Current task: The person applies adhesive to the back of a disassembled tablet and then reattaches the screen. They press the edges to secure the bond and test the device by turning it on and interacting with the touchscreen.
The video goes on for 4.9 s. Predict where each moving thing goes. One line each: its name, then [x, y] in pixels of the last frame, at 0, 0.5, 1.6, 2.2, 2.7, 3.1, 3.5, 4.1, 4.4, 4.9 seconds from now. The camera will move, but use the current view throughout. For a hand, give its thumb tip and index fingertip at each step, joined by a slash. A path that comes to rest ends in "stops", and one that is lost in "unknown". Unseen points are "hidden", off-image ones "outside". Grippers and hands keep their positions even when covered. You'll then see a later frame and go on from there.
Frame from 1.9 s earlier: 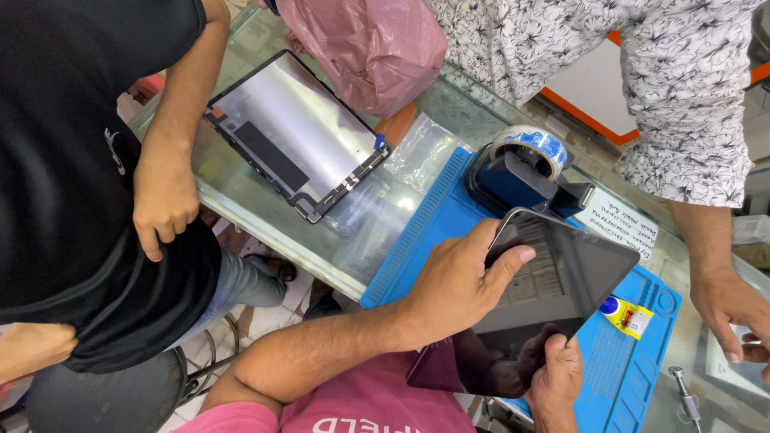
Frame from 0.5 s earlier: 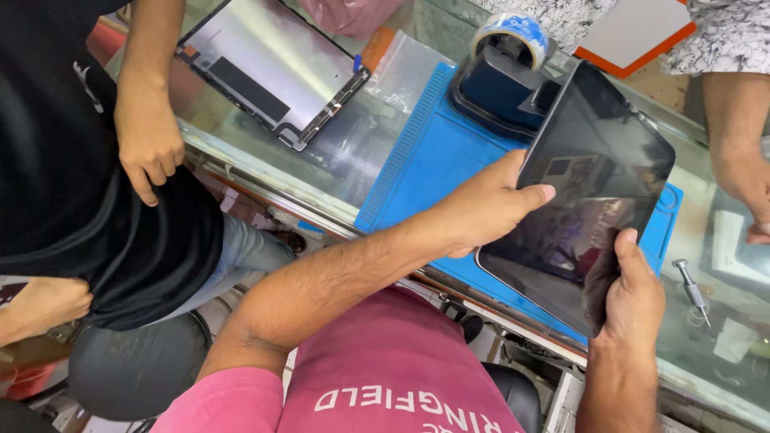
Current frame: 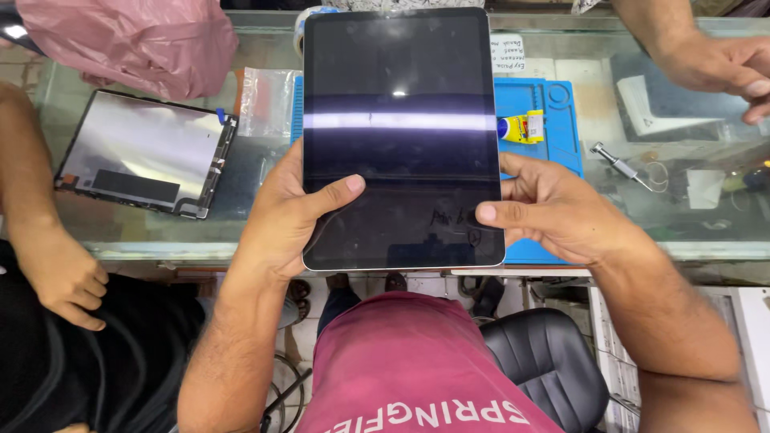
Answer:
black-screen tablet: [401, 138] [390, 141] [259, 160] [240, 174] [240, 172] [233, 202] [233, 212] [235, 213] [218, 201] [188, 200]
dark tape dispenser with tape roll: [310, 17] [310, 17] [310, 17] [354, 63] [342, 100] [339, 117] stops
small strip of clear tape: hidden hidden hidden hidden hidden hidden [370, 141] [384, 135] [373, 174] [349, 254]
left hand: [361, 183]/[353, 130] [348, 175]/[345, 133] [258, 228]/[229, 185] [241, 244]/[211, 200] [221, 237]/[205, 189] [212, 266]/[198, 215] [214, 278]/[200, 230] [216, 280]/[203, 231] [214, 273]/[187, 227] [220, 281]/[160, 242]
right hand: [487, 207]/[463, 172] [478, 218]/[458, 178] [400, 124]/[401, 73] [369, 106]/[393, 42] [363, 148]/[393, 113] [375, 101]/[384, 110] [376, 130]/[379, 137] [382, 141]/[396, 146] [391, 230]/[377, 230] [346, 265]/[353, 251]

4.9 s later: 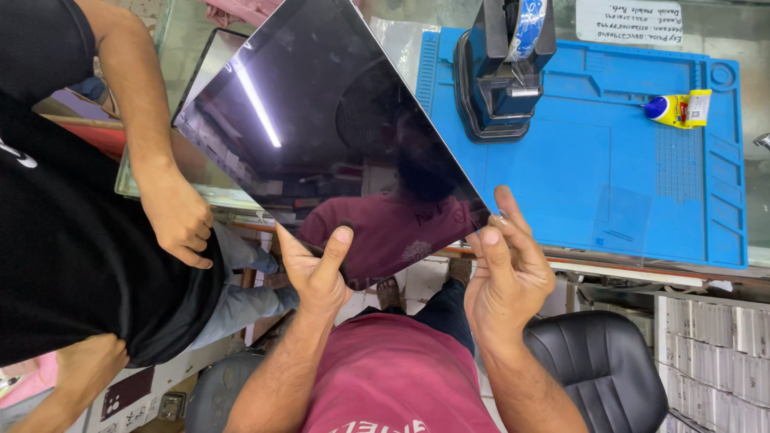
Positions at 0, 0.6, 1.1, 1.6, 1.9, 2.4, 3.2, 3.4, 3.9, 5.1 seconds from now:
black-screen tablet: [331, 144] [324, 148] [316, 147] [296, 158] [288, 164] [283, 168] [282, 164] [281, 162] [304, 154] [392, 253]
left hand: [349, 233]/[287, 187] [348, 244]/[300, 203] [338, 252]/[280, 202] [320, 256]/[265, 210] [317, 258]/[264, 214] [315, 260]/[263, 220] [315, 264]/[267, 223] [315, 265]/[265, 221] [324, 253]/[261, 205] [362, 298]/[333, 239]
right hand: [490, 232]/[496, 218] [475, 217]/[500, 213] [468, 227]/[475, 212] [454, 241]/[468, 217] [449, 240]/[459, 224] [452, 240]/[457, 225] [455, 235]/[461, 224] [460, 237]/[457, 226] [488, 246]/[464, 235] [467, 212]/[482, 183]

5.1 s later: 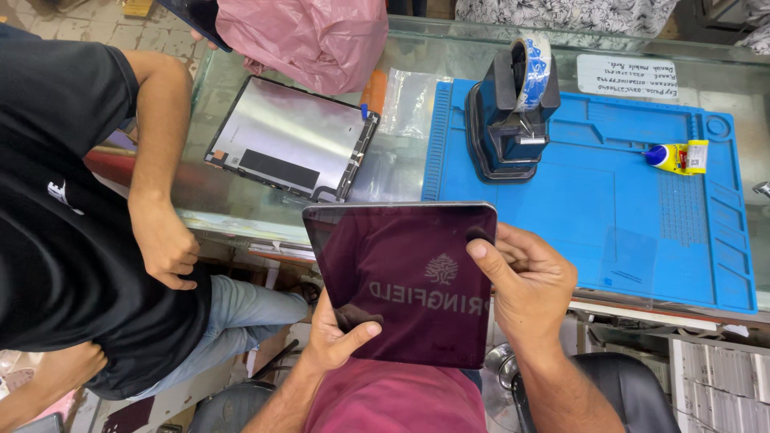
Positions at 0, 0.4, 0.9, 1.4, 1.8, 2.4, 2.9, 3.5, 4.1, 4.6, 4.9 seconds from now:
black-screen tablet: [404, 283] [404, 284] [397, 297] [402, 318] [401, 324] [389, 334] [398, 341] [404, 337] [403, 331] [406, 343] [406, 346]
left hand: [373, 326]/[347, 267] [372, 327]/[347, 268] [364, 339]/[348, 287] [364, 365]/[351, 310] [358, 378]/[352, 304] [410, 294]/[407, 267] [421, 300]/[413, 278] [436, 284]/[435, 266] [425, 280]/[423, 267] [432, 286]/[429, 272] [436, 287]/[433, 272]
right hand: [477, 246]/[491, 220] [481, 250]/[491, 228] [473, 263]/[476, 238] [468, 274]/[459, 256] [466, 278]/[460, 264] [444, 286]/[441, 271] [451, 290]/[452, 276] [456, 286]/[455, 280] [578, 258]/[574, 246] [540, 118]/[534, 128] [560, 121]/[552, 131]

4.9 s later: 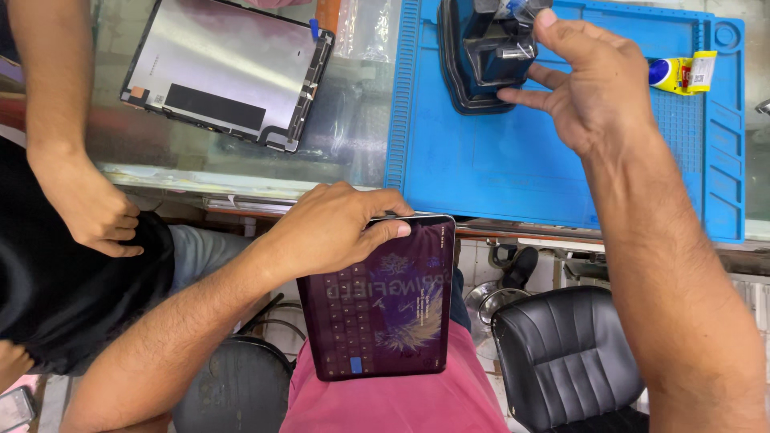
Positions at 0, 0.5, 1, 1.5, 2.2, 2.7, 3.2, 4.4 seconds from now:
black-screen tablet: [377, 296] [387, 291] [392, 292] [394, 297] [392, 298] [390, 299] [394, 302] [385, 299]
small strip of clear tape: [527, 14] [523, 59] [521, 156] [442, 219] [438, 208] [432, 217] [435, 223] hidden
left hand: [407, 231]/[404, 215] [421, 226]/[420, 208] [436, 227]/[436, 211] [427, 220]/[434, 211] [420, 219]/[423, 206] [421, 219]/[416, 181] [421, 221]/[419, 173] [406, 222]/[414, 190]
right hand: [550, 22]/[539, 38] [524, 63]/[532, 75] [536, 149]/[526, 152] [465, 216]/[457, 209] [442, 223]/[497, 156] [443, 220]/[444, 203] [440, 219]/[444, 221] [533, 5]/outside

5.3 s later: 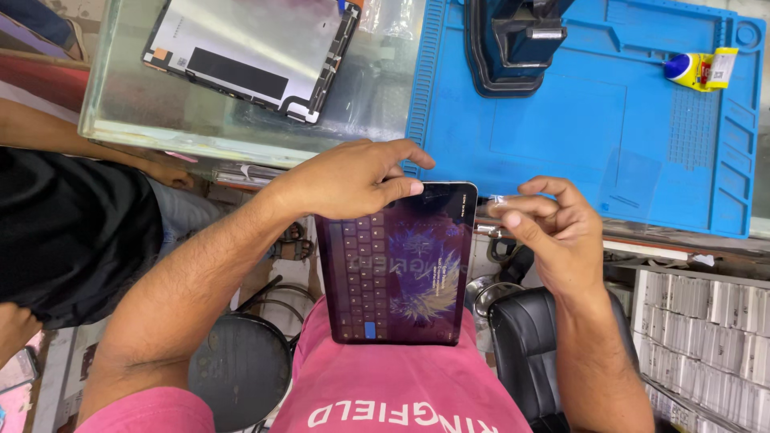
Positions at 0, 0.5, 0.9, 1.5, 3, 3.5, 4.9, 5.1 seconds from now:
black-screen tablet: [395, 262] [396, 263] [396, 264] [398, 269] [397, 266] [398, 263] [396, 243] [428, 190]
small strip of clear tape: [491, 203] [478, 211] [476, 211] hidden hidden hidden hidden hidden
left hand: [418, 190]/[425, 164] [423, 189]/[430, 163] [423, 190]/[432, 164] [428, 198]/[435, 184] [425, 199]/[436, 186] [425, 196]/[432, 182] [376, 151]/[355, 67] [364, 210]/[360, 140]
right hand: [514, 213]/[527, 186] [488, 221]/[516, 190] [483, 220]/[519, 183] [491, 187]/[546, 132] [472, 209]/[426, 213] [502, 203]/[474, 200] [436, 276]/[432, 263] [460, 247]/[458, 229]

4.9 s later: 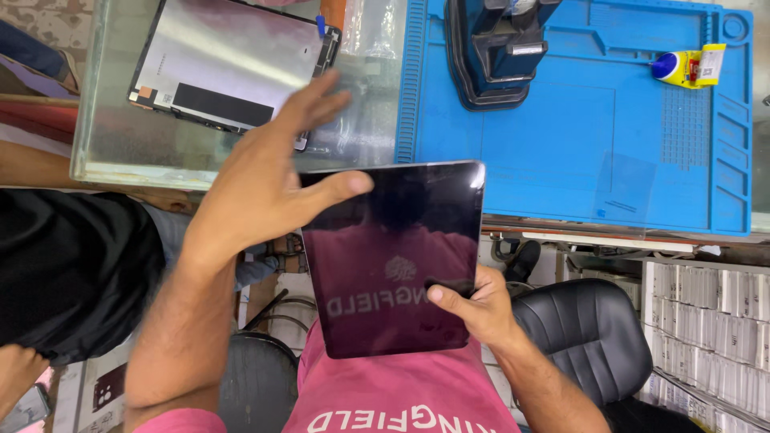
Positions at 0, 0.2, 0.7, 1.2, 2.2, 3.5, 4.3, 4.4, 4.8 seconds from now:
black-screen tablet: [392, 260] [419, 209] [367, 250] [397, 255] [374, 309] [376, 315] [378, 320] stops
small strip of clear tape: hidden hidden hidden hidden hidden [483, 246] [469, 262] [470, 260] hidden
left hand: [361, 181]/[335, 97] [354, 240]/[346, 166] [350, 261]/[345, 224] [363, 271]/[360, 235] [408, 278]/[414, 242] [405, 287]/[415, 247] [411, 296]/[426, 250] [414, 298]/[429, 252] [412, 299]/[422, 268]
right hand: [435, 291]/[430, 277] [456, 261]/[454, 243] [490, 231]/[528, 137] [459, 217]/[465, 203] outside [496, 260]/[515, 218] [474, 273]/[558, 183] [473, 262]/[550, 161] [515, 247]/[503, 228]

